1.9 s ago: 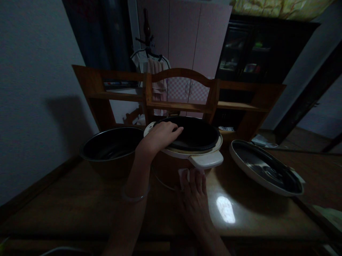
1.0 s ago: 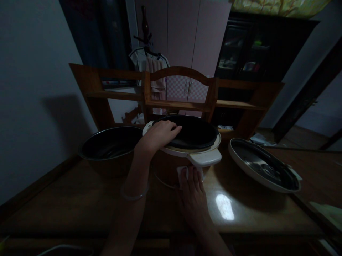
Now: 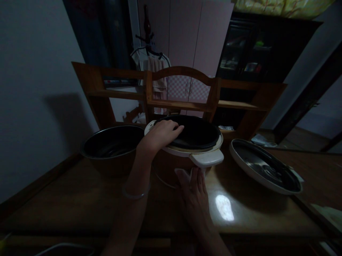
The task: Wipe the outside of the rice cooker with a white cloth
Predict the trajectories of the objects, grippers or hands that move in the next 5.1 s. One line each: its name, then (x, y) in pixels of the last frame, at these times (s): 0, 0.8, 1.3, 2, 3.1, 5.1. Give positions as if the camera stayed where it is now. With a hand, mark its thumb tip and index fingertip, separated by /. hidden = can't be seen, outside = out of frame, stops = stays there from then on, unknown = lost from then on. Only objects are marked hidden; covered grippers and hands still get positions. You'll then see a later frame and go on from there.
white cloth: (189, 176) (190, 176) (190, 176) (191, 176) (192, 179) (231, 184)
right hand: (184, 187)/(178, 173) (185, 187)/(178, 172) (184, 188)/(178, 171) (186, 190)/(179, 171) (189, 190)/(191, 173) (234, 189)/(234, 178)

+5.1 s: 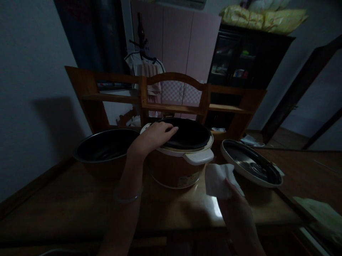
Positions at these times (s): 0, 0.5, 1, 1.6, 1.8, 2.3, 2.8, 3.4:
white cloth: (221, 180) (211, 163) (202, 173) (214, 154) (214, 157) (215, 154) (216, 150) (213, 160)
right hand: (224, 184)/(224, 175) (206, 163)/(204, 156) (194, 173)/(200, 161) (213, 158)/(207, 151) (212, 163)/(207, 156) (216, 159)/(208, 153) (219, 153)/(212, 148) (214, 163)/(207, 156)

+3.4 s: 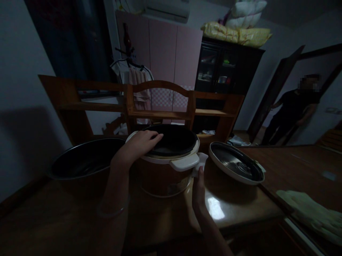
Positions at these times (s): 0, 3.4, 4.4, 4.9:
white cloth: (200, 164) (197, 175) hidden hidden
right hand: (201, 166)/(196, 160) (195, 174)/(185, 169) unknown

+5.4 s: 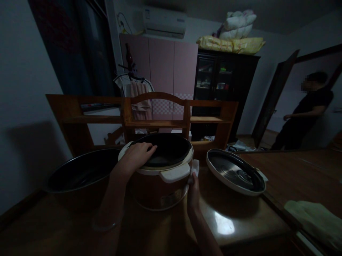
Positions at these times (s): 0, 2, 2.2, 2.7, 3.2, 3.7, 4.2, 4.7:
white cloth: hidden (173, 198) (145, 201) (131, 200) (136, 208) (142, 210) (153, 211) (158, 199)

